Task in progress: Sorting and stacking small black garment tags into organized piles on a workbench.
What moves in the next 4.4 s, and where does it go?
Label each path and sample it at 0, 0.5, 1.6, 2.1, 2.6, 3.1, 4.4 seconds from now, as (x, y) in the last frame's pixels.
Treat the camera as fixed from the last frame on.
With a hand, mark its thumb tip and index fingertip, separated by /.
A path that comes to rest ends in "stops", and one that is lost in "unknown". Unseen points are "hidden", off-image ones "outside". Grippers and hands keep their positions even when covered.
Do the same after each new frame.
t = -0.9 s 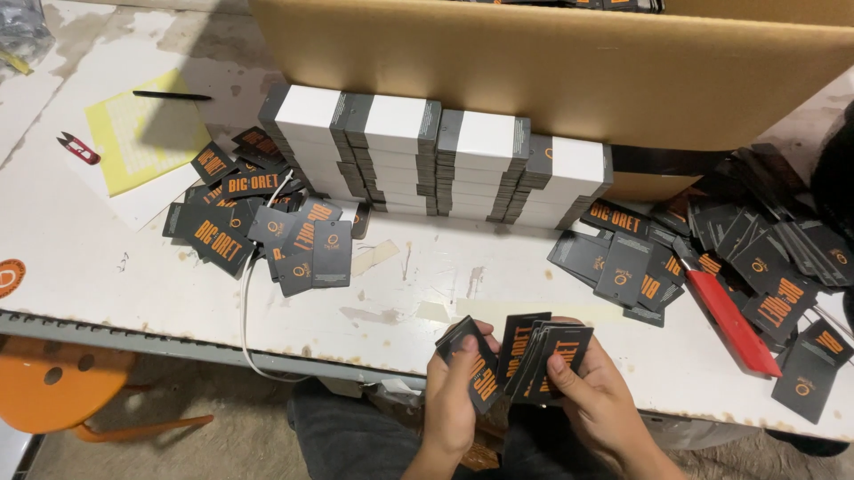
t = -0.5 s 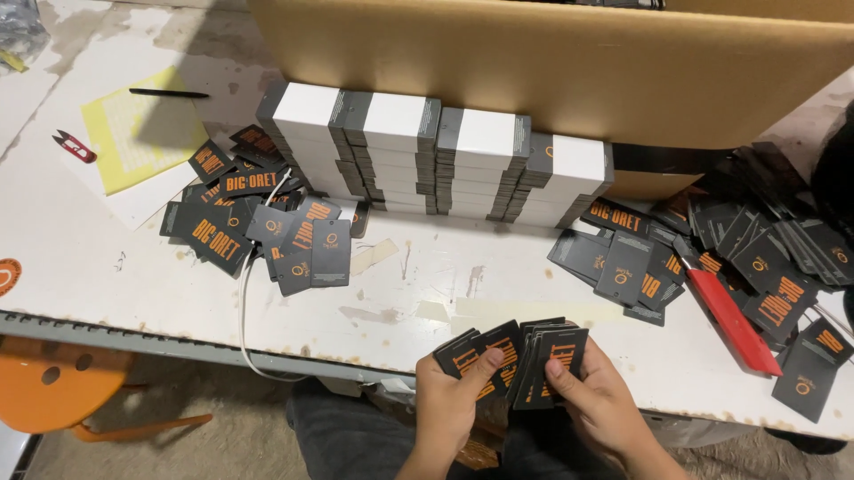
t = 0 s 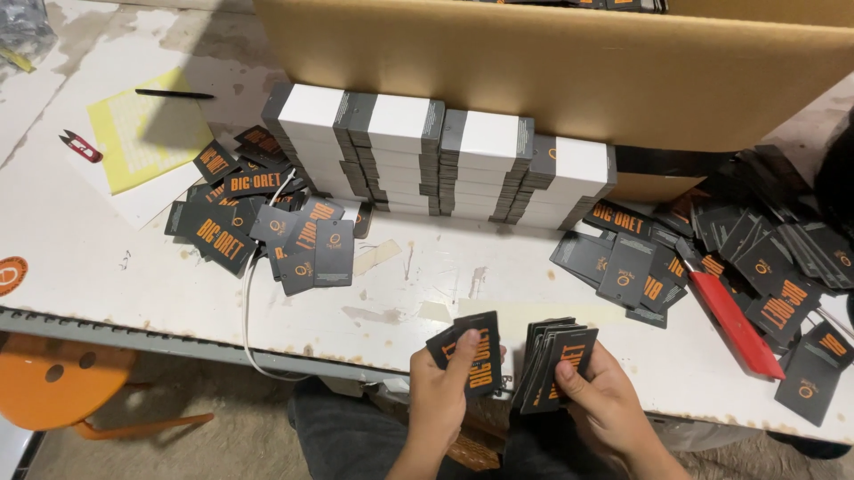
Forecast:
stack of black garment tags: (550, 364) (540, 360) (538, 334) (530, 325) (540, 320) (535, 323) (534, 331)
left hand: (473, 332)/(465, 376) (446, 344)/(493, 341) (492, 297)/(511, 295) (500, 289)/(493, 262) (507, 291)/(486, 250) (501, 287)/(491, 258) (484, 338)/(520, 308)
right hand: (561, 364)/(545, 340) (566, 360)/(547, 335) (578, 332)/(564, 273) (564, 299)/(559, 267) (636, 296)/(560, 280) (536, 361)/(545, 303) (564, 352)/(558, 312)

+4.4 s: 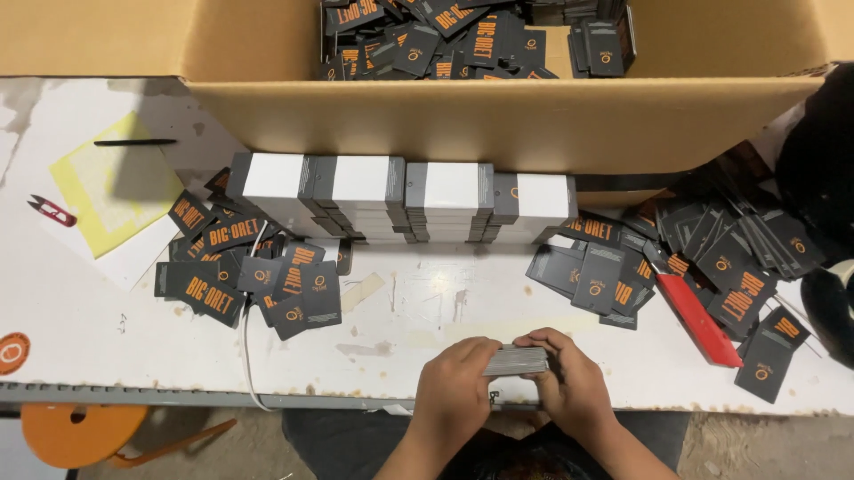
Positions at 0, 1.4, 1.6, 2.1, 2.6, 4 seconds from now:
stack of black garment tags: (512, 361) (534, 355) stops
red utility knife: (695, 316) (695, 316) (695, 316) (691, 317) (715, 306) (608, 328)
left hand: (466, 378)/(496, 347) (505, 355)/(515, 359) (539, 368)/(514, 363) (539, 374)/(515, 358) stops
right hand: (542, 373)/(534, 336) (548, 390)/(547, 325) (703, 347)/(719, 325) (675, 339)/(724, 303) (709, 320)/(704, 307) (615, 369)/(626, 311)

